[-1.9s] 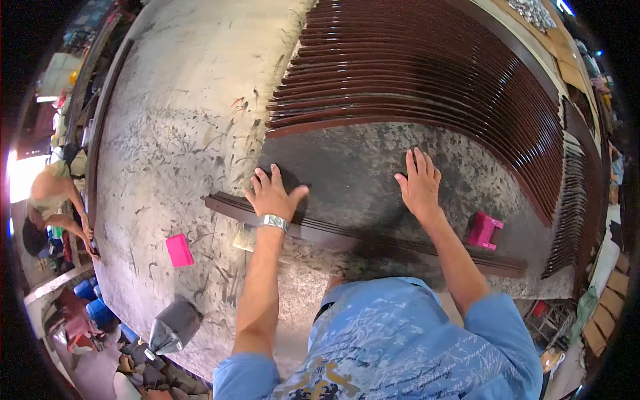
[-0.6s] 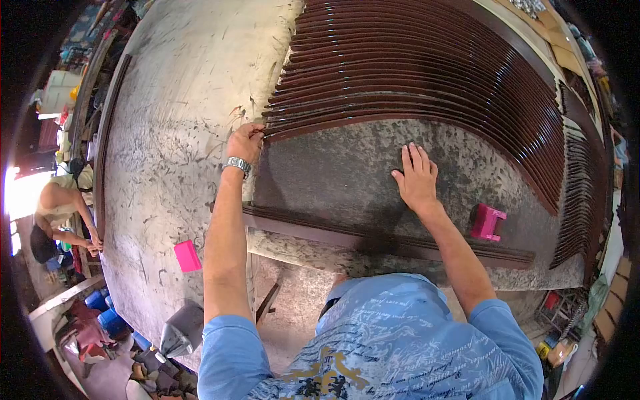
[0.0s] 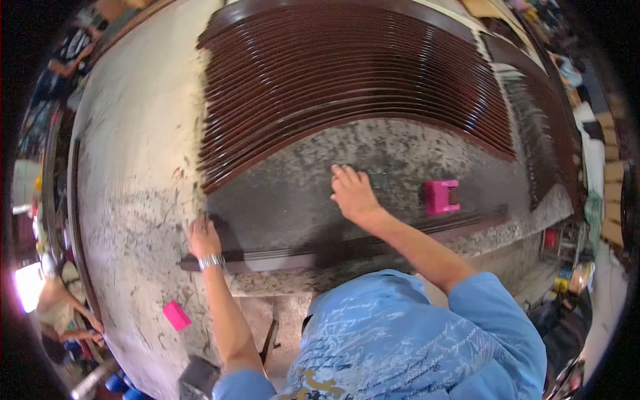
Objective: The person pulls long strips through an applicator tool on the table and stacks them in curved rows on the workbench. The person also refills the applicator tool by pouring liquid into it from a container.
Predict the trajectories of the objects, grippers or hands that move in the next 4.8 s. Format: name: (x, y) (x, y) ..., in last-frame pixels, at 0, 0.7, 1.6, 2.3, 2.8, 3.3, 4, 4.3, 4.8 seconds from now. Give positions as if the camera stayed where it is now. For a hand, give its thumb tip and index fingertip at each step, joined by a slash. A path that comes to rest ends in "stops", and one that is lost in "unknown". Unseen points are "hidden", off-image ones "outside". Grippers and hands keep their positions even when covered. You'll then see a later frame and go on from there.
long brown leather strip: hidden hidden (456, 229) (428, 235) (432, 236) (590, 167) (588, 155) (578, 146) (555, 125)
left hand: (210, 224)/(203, 219) (299, 228)/(274, 223) (428, 248)/(430, 236) (391, 255)/(388, 245) (334, 269)/(332, 263) unknown
right hand: (333, 197)/(335, 180) (376, 235)/(375, 225) (498, 230)/(502, 220) (498, 229)/(502, 221) (511, 228)/(513, 224) (498, 205)/(497, 203) (475, 205)/(476, 201) (468, 187)/(467, 187) (490, 199)/(494, 196)

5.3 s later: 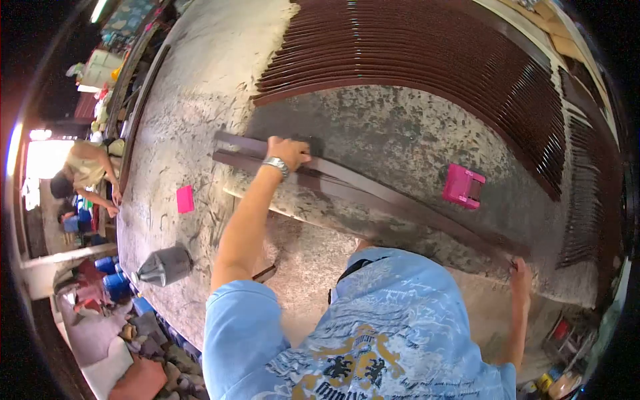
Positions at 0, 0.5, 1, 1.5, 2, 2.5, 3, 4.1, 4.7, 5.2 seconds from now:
long brown leather strip: (385, 196) (328, 151) (357, 155) (359, 155) (365, 155) (393, 158) (503, 204) (554, 291) (428, 148) (283, 135)
left hand: (307, 158)/(304, 156) (400, 179)/(417, 171) (426, 173)/(442, 171) (422, 172)/(433, 172) (436, 175)/(445, 176) (469, 187)/(471, 186) (474, 189)/(474, 186) (516, 217)/(514, 216) (176, 107)/(173, 102) (137, 144)/(133, 147)
right hand: (510, 267)/(514, 263) (432, 191)/(433, 183) (449, 186)/(451, 179) (444, 186)/(445, 182) (452, 190)/(453, 185) (508, 213)/(508, 208) (560, 265)/(561, 263) (563, 382)/(567, 381) (534, 238)/(533, 231) (446, 182)/(447, 172)

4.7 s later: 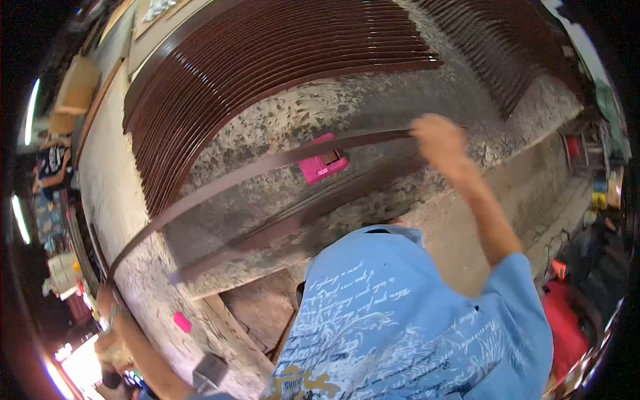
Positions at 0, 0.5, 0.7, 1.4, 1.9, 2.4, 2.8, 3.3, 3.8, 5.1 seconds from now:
long brown leather strip: (250, 171) (186, 247) (191, 235) (292, 171) (370, 132) (481, 124) (523, 137) (342, 122) (285, 116) (284, 111)
left hand: (118, 280)/(115, 278) (123, 315)/(122, 318) (124, 316)/(124, 320) (165, 269)/(163, 274) (219, 227)/(217, 230) (312, 159)/(313, 157) (377, 133)/(377, 132) (159, 192)/(156, 189) (187, 249)/(186, 246) (184, 201)/(171, 192)
right hand: (422, 136)/(415, 129) (277, 186)/(268, 180) (287, 176)/(280, 171) (430, 123)/(432, 120) (526, 131)/(526, 121) (589, 179)/(593, 172) (619, 216)/(620, 214) (556, 106)/(555, 102) (430, 97)/(429, 97) (404, 86)/(395, 75)

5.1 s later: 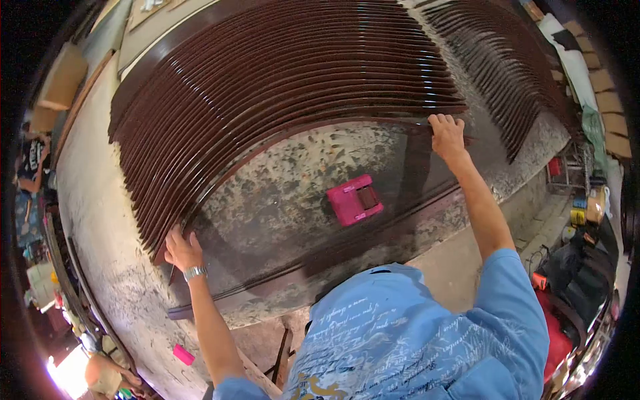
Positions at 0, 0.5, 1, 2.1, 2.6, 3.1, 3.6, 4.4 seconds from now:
long brown leather strip: (290, 131) (291, 132) (284, 131) (284, 131) (284, 131) (253, 143) (259, 144) (271, 124)
left hand: (191, 236)/(176, 225) (273, 259)/(253, 248) (268, 259)/(251, 247) (265, 260)/(247, 248) (276, 257)/(255, 248) (183, 285)/(165, 283) (163, 270)/(159, 266) (277, 231)/(260, 220)
right hand: (437, 132)/(432, 120) (457, 119)/(453, 109) (457, 151)/(461, 141) (418, 143)/(427, 115) (453, 155)/(458, 137) (431, 178)/(434, 162) (405, 186)/(404, 164) (419, 196)/(423, 183)

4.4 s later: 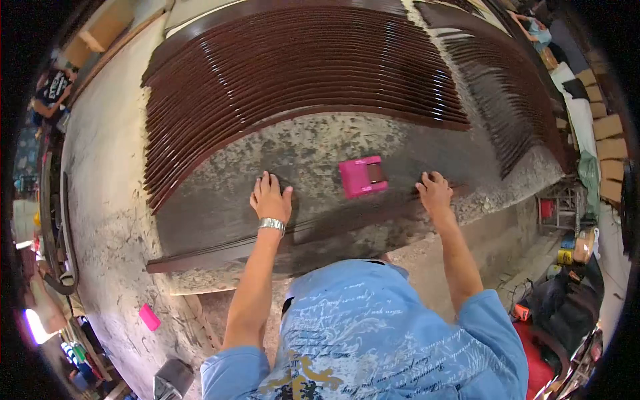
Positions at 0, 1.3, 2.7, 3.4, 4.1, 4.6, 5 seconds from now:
gray plastic jug: (174, 380) (174, 380) (169, 370) (336, 261) (355, 245) (341, 251) (344, 247)
white jug cap: hidden hidden (137, 381) (380, 210) (405, 181) (384, 182) (381, 177)
left hand: (286, 190)/(272, 177) (380, 184)/(365, 178) (151, 384)/(157, 380) (346, 223)/(334, 229) (373, 197)/(360, 208) (358, 198)/(348, 210) (361, 196)/(351, 203)
right hand: (419, 185)/(424, 174) (399, 209)/(393, 190) (257, 290)/(238, 281) (364, 203)/(362, 194) (390, 182)/(378, 175) (370, 182)/(364, 180) (371, 185)/(356, 173)

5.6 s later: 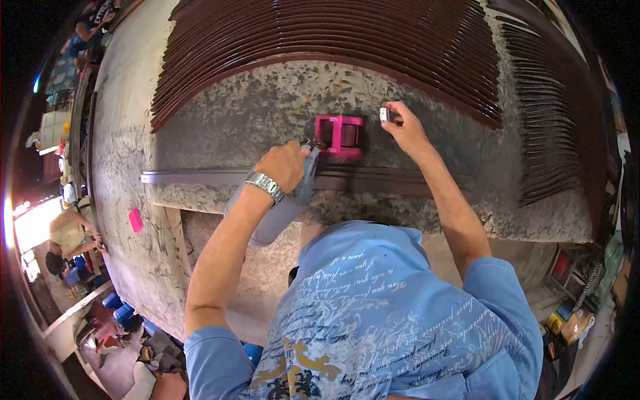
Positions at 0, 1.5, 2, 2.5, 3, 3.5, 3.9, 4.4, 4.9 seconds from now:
gray plastic jug: (280, 203) (282, 199) (281, 198) (281, 199) (285, 196) (287, 199) (270, 207) (202, 209) (143, 230)
white jug cap: (386, 115) (392, 120) (392, 120) (395, 120) (337, 123) (323, 134) (319, 147) (249, 159) (147, 194)
left hand: (305, 151)/(293, 158) (310, 145)/(299, 152) (308, 144)/(298, 151) (308, 144)/(298, 150) (301, 146)/(290, 151) (304, 152)/(293, 156) (298, 165)/(286, 168) (223, 180)/(221, 183) (146, 214)/(146, 214)
right hand: (383, 124)/(385, 105) (389, 128)/(392, 113) (389, 129)/(393, 112) (390, 129)/(392, 111) (341, 134)/(333, 115) (330, 142)/(315, 127) (322, 142)/(323, 138) (247, 162)/(251, 145) (151, 199)/(146, 183)

